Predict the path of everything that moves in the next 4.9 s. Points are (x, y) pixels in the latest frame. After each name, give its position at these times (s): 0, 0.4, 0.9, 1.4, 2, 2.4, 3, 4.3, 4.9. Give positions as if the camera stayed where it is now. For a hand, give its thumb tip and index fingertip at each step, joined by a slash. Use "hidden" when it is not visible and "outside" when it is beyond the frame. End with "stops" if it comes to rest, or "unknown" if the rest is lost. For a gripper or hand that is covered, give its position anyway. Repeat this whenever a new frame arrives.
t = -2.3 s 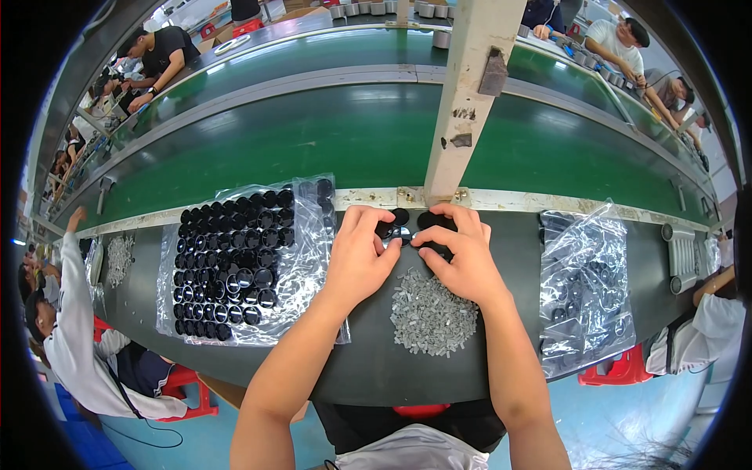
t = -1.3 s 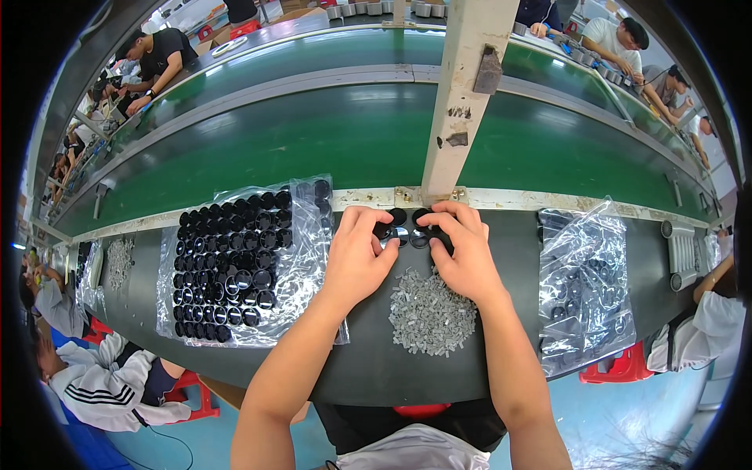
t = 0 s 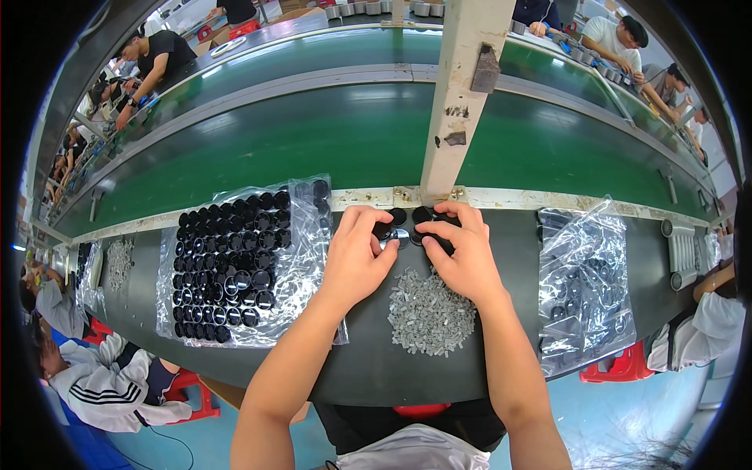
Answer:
right hand: (428, 245)/(423, 228) (426, 248)/(421, 226) (429, 244)/(428, 218) (428, 245)/(425, 219) (427, 246)/(426, 221) (427, 246)/(423, 222) (423, 245)/(423, 223) (421, 247)/(422, 225) (414, 257)/(411, 235)

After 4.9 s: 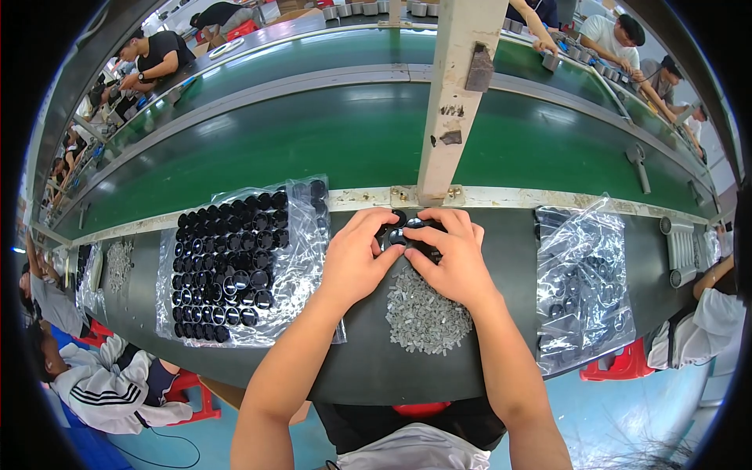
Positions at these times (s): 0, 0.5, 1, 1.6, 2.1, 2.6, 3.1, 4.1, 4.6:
right hand: (412, 256)/(408, 234) (422, 261)/(418, 225) (422, 251)/(419, 223) (430, 239)/(432, 220) (423, 250)/(422, 227) (419, 262)/(412, 236) (416, 260)/(413, 236) (423, 238)/(423, 224) (432, 244)/(428, 230)

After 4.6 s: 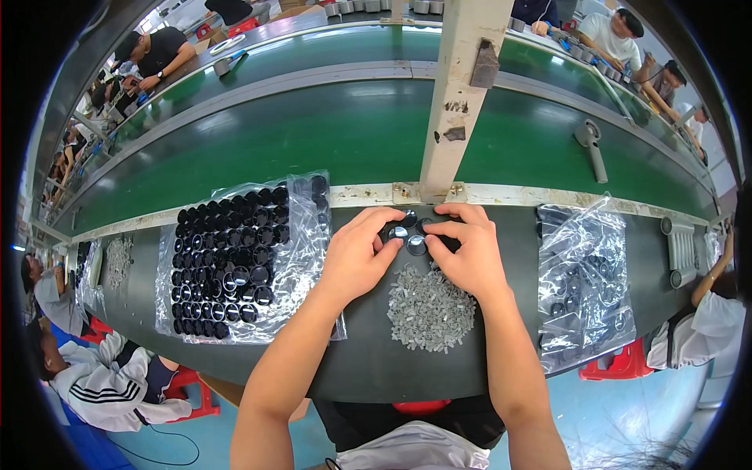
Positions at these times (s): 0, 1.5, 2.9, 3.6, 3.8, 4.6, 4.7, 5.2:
right hand: (433, 241)/(430, 227) (432, 236)/(430, 220) (423, 244)/(421, 215) (431, 237)/(422, 217) (427, 243)/(417, 221) (417, 247)/(413, 213) (418, 244)/(416, 212) (439, 234)/(430, 218)

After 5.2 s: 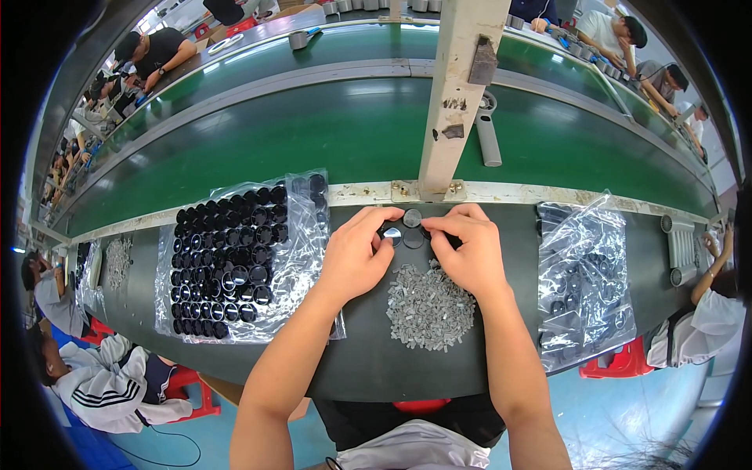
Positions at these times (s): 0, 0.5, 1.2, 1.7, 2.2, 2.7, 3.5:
grey handheld fan housing: (486, 127) (486, 127) (486, 127) (486, 127) (486, 127) (486, 127) (373, 116)
glossy black round cap: (390, 235) (393, 230) (393, 232) (391, 231) (390, 228) (394, 228) (370, 218)
glossy black round cap: (414, 237) (411, 251) (406, 247) (408, 238) (409, 242) (411, 242) (393, 231)
glossy black round cap: (412, 217) (405, 210) (402, 214) (406, 218) (400, 213) (398, 210) (392, 210)
left hand: (387, 241)/(399, 214) (395, 240)/(397, 214) (394, 239)/(399, 203) (391, 239)/(400, 202) (390, 236)/(391, 201) (393, 234)/(391, 205) (374, 145)/(359, 122)
right hand: (438, 232)/(429, 216) (419, 249)/(407, 226) (415, 251)/(412, 209) (421, 237)/(421, 208) (426, 240)/(416, 219) (414, 250)/(411, 217) (412, 246)/(419, 235)

